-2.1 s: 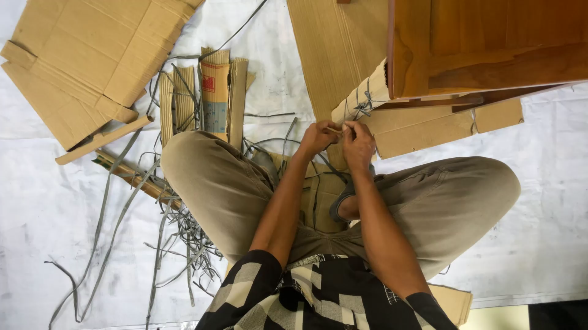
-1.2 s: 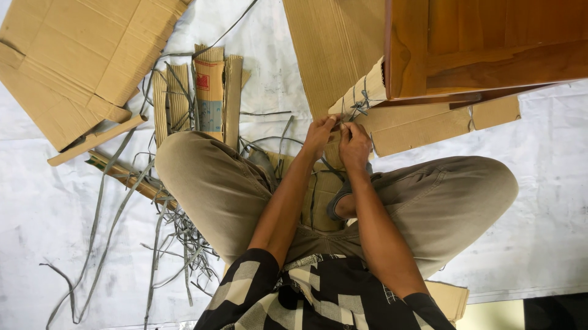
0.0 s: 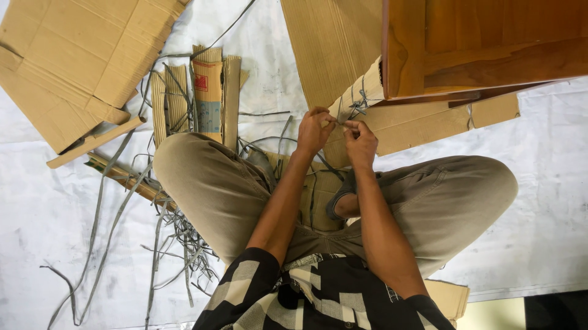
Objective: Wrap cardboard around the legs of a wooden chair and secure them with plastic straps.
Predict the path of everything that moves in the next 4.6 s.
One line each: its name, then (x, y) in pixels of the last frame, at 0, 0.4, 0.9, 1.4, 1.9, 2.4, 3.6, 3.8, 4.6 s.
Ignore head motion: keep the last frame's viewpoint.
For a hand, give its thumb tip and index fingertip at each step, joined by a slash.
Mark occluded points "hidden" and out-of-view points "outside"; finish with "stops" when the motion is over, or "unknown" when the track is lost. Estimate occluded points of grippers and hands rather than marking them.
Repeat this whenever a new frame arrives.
gray plastic strap: (338, 120) (343, 111) (343, 109) (342, 109) (343, 121) (342, 122) (343, 114) stops
left hand: (334, 124)/(335, 122) (329, 111)/(328, 110) (332, 102)/(332, 100) (327, 112)/(330, 109) (346, 126)/(343, 123) (342, 133)/(343, 127) (339, 113)/(339, 117) stops
right hand: (347, 130)/(346, 124) (358, 125)/(360, 125) (354, 130)/(349, 123) (355, 132)/(351, 124) (339, 138)/(336, 136) (344, 121)/(346, 121) (345, 120)/(345, 118) stops

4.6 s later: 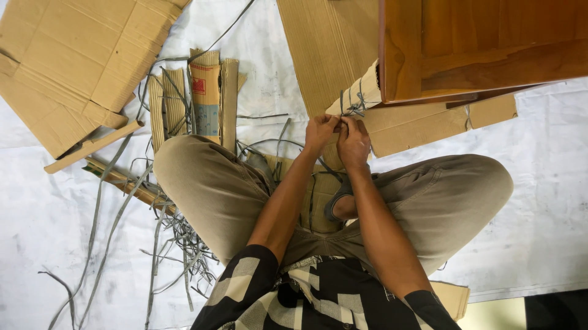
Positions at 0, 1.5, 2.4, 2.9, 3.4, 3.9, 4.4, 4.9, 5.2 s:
gray plastic strap: hidden hidden (331, 163) (311, 151) (309, 156) (312, 155) (314, 138) (369, 149) (357, 153)
left hand: (340, 117)/(340, 122) (336, 123)/(337, 122) (325, 136)/(327, 131) (297, 138)/(299, 136) (289, 144)/(288, 142) (309, 142)/(309, 142) (305, 127)/(307, 128) (323, 119)/(323, 113) (332, 110)/(334, 105)
right hand: (343, 124)/(341, 119) (356, 119)/(366, 119) (381, 113)/(381, 111) (320, 158)/(319, 155) (318, 180)/(314, 163) (312, 153)/(310, 147) (326, 149)/(327, 154) (381, 152)/(373, 147) (374, 131)/(373, 131)

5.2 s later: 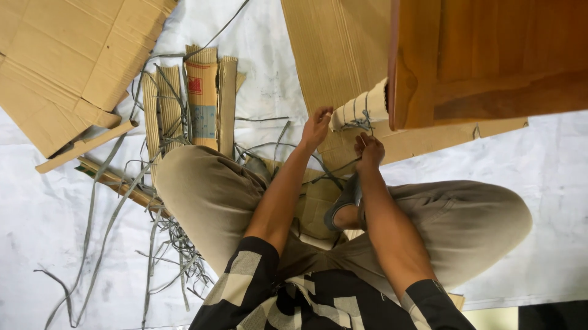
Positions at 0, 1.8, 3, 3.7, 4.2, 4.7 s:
gray plastic strap: (354, 158) (345, 104) (332, 134) stops
left hand: (329, 116)/(331, 110) (334, 98)/(340, 96) (333, 144)/(330, 142) (334, 151)/(330, 147) (331, 154)/(332, 149) (331, 140)/(328, 139)
right hand: (371, 136)/(370, 136) (358, 130)/(362, 122) (326, 159)/(323, 161) (338, 141)/(341, 136) (337, 142)/(337, 137) (336, 144)/(336, 142)

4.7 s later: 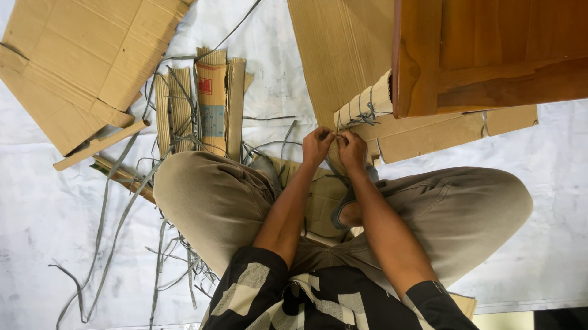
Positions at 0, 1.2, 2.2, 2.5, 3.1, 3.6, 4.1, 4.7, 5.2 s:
gray plastic strap: (337, 128) (336, 127) (334, 117) (336, 118) (338, 125) (339, 121) (336, 117) stops
left hand: (333, 134)/(331, 133) (331, 139)/(334, 133) (322, 114)/(322, 115) (321, 120)/(321, 119) (340, 136)/(336, 136) (339, 140)/(338, 137) (331, 132)/(331, 129) (334, 125)/(333, 125) (335, 124)/(334, 126)
right hand: (339, 138)/(339, 137) (338, 139)/(336, 136) (352, 137)/(352, 136) (351, 141)/(351, 141) (342, 141)/(343, 140) (342, 128)/(344, 128) (340, 131)/(337, 126) stops

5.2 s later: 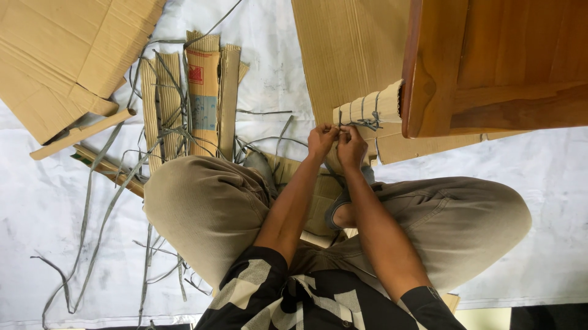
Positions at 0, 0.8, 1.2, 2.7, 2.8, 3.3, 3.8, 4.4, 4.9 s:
wooden chair: (497, 66) (497, 66) (497, 66) (497, 66) (497, 66) (507, 59) (517, 60) (497, 57) (460, 36)
gray plastic strap: (339, 125) (339, 126) (338, 126) (360, 132) (358, 138) (358, 138) hidden hidden hidden
rolled cardboard leg wrap: (369, 107) (369, 107) (369, 107) (369, 107) (369, 107) (368, 125) (359, 132) (352, 121) (333, 72)
large flat cardboard sheet: (381, 82) (381, 82) (381, 82) (381, 82) (381, 82) (381, 82) (381, 82) (390, 87) (392, 65)
left hand: (338, 129)/(336, 129) (331, 131)/(334, 128) (333, 128)/(332, 126) (346, 126)/(346, 117) (346, 119)/(347, 113) (390, 30)/(383, 16) (458, 105)/(458, 72) (404, 46)/(430, 39) outside
right hand: (342, 133)/(341, 129) (341, 136)/(341, 134) (345, 132)/(343, 136) (375, 132)/(373, 133) (396, 128)/(398, 129) (535, 120)/(522, 109) outside/(572, 100) (558, 107)/(534, 109) outside/(587, 87)

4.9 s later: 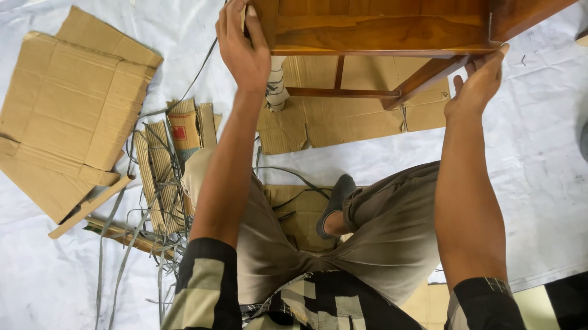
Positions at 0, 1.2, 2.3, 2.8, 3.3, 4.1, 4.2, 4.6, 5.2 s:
wooden chair: (381, 37) (375, 36) (358, 36) (348, 40) (329, 35) stops
rolled cardboard leg wrap: (276, 84) hidden (222, 37) (225, 46) (228, 53) stops
large flat cardboard sheet: (340, 75) (324, 70) (317, 74) stops
cardboard piece with red and blue print: (185, 138) (185, 138) (185, 138) (185, 138) (185, 138) (185, 138) (185, 138) (187, 153) (190, 141)
left hand: (253, 17)/outside (267, 42)/outside (311, 84)/(286, 42) (297, 128)/(299, 121) (288, 175)/(288, 171) (209, 190)/(201, 187) (200, 196)/(194, 194) (209, 202)/(194, 199) (210, 190)/(208, 187)
right hand: (506, 51)/(485, 44) (440, 51)/(433, 37) (386, 75)/(392, 66) (368, 74)/(373, 65) (299, 159)/(304, 162) (271, 188)/(272, 184) stops

